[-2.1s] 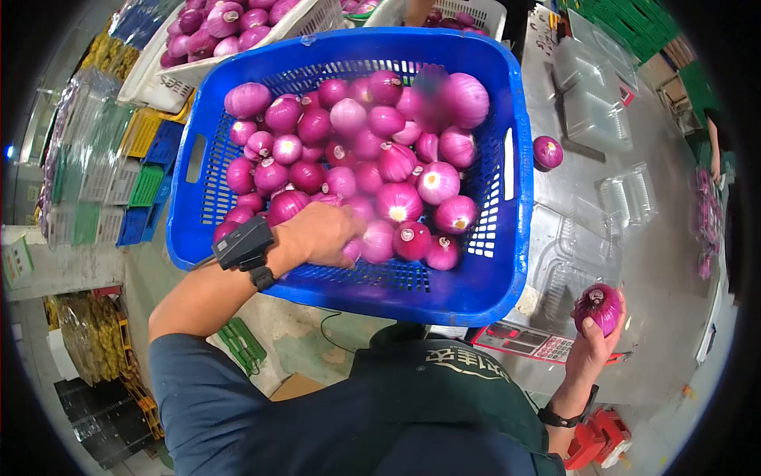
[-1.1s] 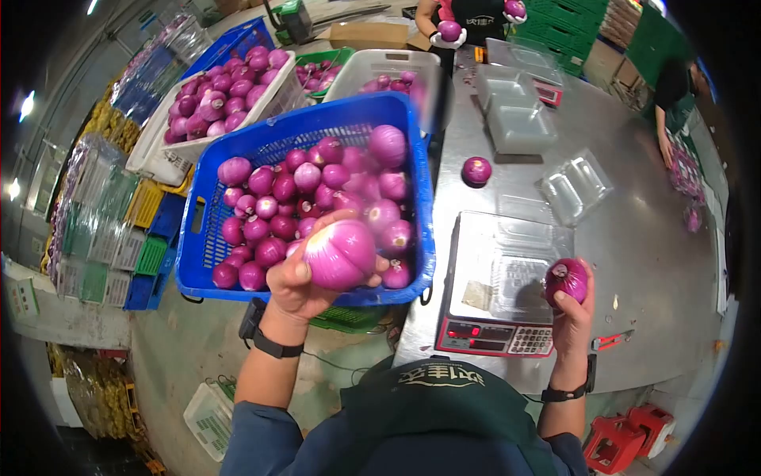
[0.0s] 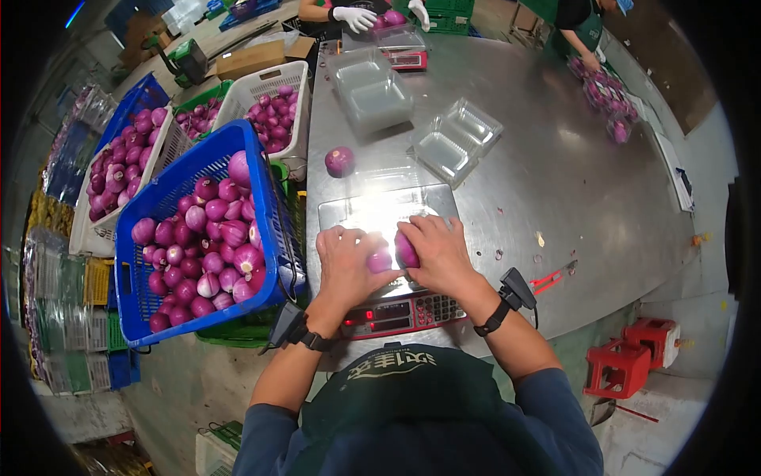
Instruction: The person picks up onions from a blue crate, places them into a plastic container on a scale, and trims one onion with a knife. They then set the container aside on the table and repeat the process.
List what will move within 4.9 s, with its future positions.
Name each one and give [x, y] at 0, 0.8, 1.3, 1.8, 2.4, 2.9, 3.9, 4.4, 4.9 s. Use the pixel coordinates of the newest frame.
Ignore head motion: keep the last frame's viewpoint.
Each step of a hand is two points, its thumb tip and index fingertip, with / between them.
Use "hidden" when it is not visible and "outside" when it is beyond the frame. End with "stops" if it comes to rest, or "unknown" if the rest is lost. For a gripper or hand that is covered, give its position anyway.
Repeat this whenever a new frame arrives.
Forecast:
dark red onion: [410, 248] [411, 247] [411, 247] [421, 246] [518, 233] [604, 142] hidden hidden hidden
pale purple onion: [375, 253] [373, 258] [373, 258] [387, 254] [493, 230] [593, 129] hidden hidden hidden
clear plastic clamshell container: [388, 224] [398, 227] [397, 247] [407, 249] [497, 241] [600, 129] stops
clear plastic clamshell container: [457, 142] [457, 142] [457, 142] [457, 142] [457, 142] [457, 142] [444, 134] [385, 233] [389, 240]
red onion: hidden hidden hidden hidden hidden hidden [220, 284] [256, 276] [215, 239]
red onion: hidden hidden hidden hidden hidden hidden [244, 258] [244, 258] [233, 246]
left hand: [390, 274]/[375, 233] [332, 305]/[328, 294] [350, 291]/[350, 285] [367, 284]/[358, 278] [418, 274]/[411, 259] [202, 291]/[197, 288] [232, 296]/[225, 300] [263, 296]/[251, 273] [204, 239]/[225, 230]
right hand: [410, 265]/[403, 225] [428, 184]/[435, 180] [445, 291]/[435, 235] [450, 281]/[451, 261] [530, 240]/[516, 232] [545, 155]/[552, 148] [427, 161]/[441, 161] [366, 302]/[371, 281] [232, 269]/[232, 225]

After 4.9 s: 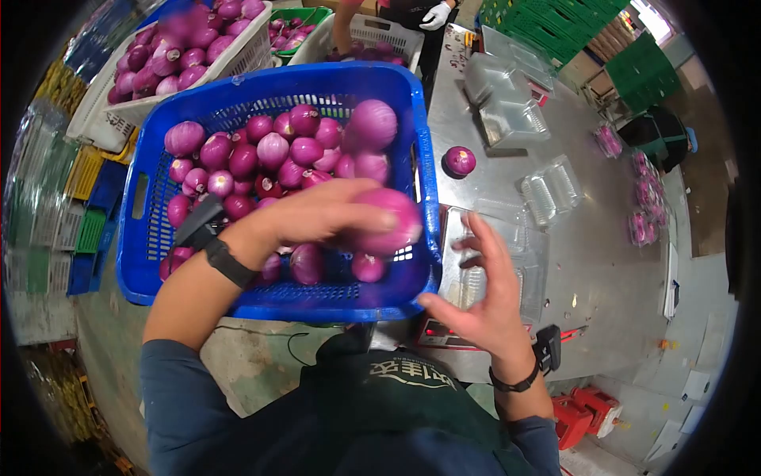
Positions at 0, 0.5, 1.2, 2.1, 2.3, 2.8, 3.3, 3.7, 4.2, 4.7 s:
clear plastic clamshell container: [497, 262] [497, 262] [497, 262] [497, 262] [497, 262] [490, 261] [503, 291] [521, 292] [579, 261] [637, 227]
red onion: [383, 221] [534, 300] [550, 301] [534, 300] [535, 301] [535, 301] [526, 298] [551, 301] [598, 274] hidden
red onion: [325, 208] [326, 188] [364, 186] [495, 300] [495, 301] [495, 301] [492, 299] [526, 298] [593, 259] hidden
left hand: [388, 224]/[392, 210] [334, 205]/[347, 175] [375, 208]/[385, 161] [505, 320]/[514, 286] [482, 327]/[477, 296] [467, 332]/[459, 318] [478, 321]/[474, 318] [514, 315]/[511, 310] [539, 232]/[532, 228] [469, 173]/[446, 143]
right hand: [432, 284]/[461, 233] [549, 304]/[534, 274] [552, 320]/[563, 284] [529, 312]/[547, 283] [554, 290]/[564, 274] [542, 244]/[543, 225] [533, 331]/[537, 302] [560, 329]/[559, 305] [609, 278]/[594, 277] [578, 244]/[579, 237]

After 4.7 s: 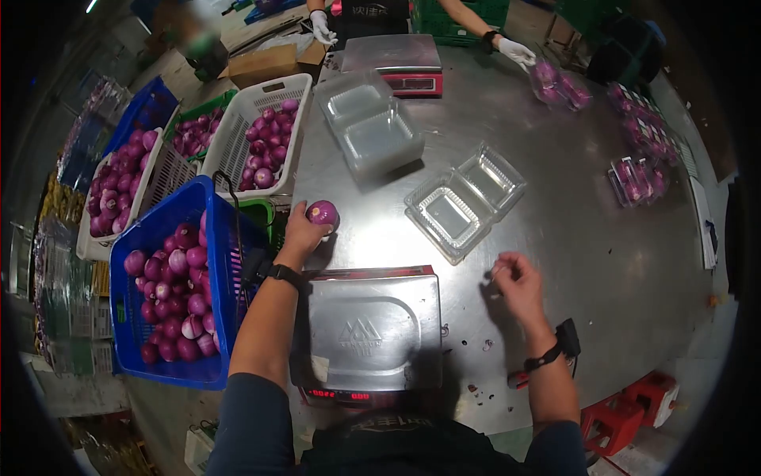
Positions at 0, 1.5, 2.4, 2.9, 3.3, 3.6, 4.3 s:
round red onion: [322, 217] outside outside outside outside [439, 464] hidden
left hand: [329, 228]/[303, 205] outside/[316, 454] outside/[245, 465] outside outside [239, 416]/[225, 404] [194, 367]/[197, 360]
right hand: [495, 270]/[500, 257] outside outside outside outside/[401, 470] [434, 465]/[442, 455] [423, 431]/[428, 427]

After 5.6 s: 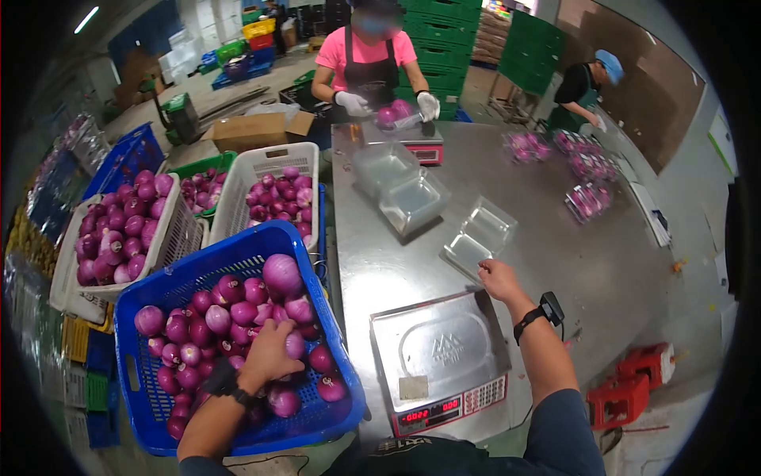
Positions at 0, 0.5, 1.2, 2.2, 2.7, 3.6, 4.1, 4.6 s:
clear plastic clamshell container: [480, 239] [478, 236] [446, 331] [435, 341] [435, 341] [435, 341] [435, 341] [438, 347]
red onion: [289, 345] [244, 411] [307, 383] [461, 374] [475, 375] [485, 344] [462, 354] [467, 361]
pale purple onion: hidden hidden hidden [259, 340] [265, 336] [419, 382] [436, 374] [438, 379]
left hand: [299, 366]/[293, 326] [277, 442]/[222, 379] [295, 428]/[301, 362] [267, 343]/[238, 333] [269, 335]/[253, 329] [450, 408]/[418, 369] [449, 389]/[442, 359] [408, 420]/[392, 405]
right hand: [480, 269]/[482, 266] [470, 264]/[474, 265] [463, 399]/[462, 377] [481, 392]/[438, 372] [496, 383]/[461, 367] [488, 377]/[502, 328] [475, 374]/[470, 345] [474, 308]/[475, 294]

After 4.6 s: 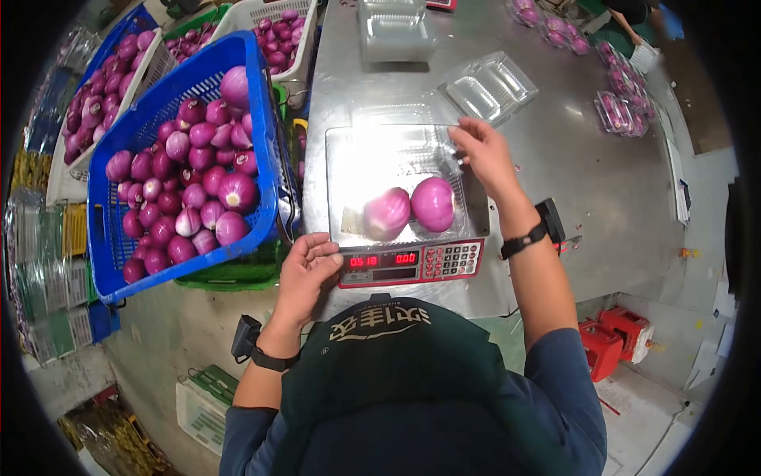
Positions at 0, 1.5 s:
clear plastic clamshell container: [402, 178] [510, 199]
red onion: [433, 203] [529, 212]
pale purple onion: [388, 212] [499, 196]
left hand: [337, 257]/[327, 237] [478, 223]/[469, 205]
right hand: [450, 132]/[457, 122] [550, 214]/[536, 207]

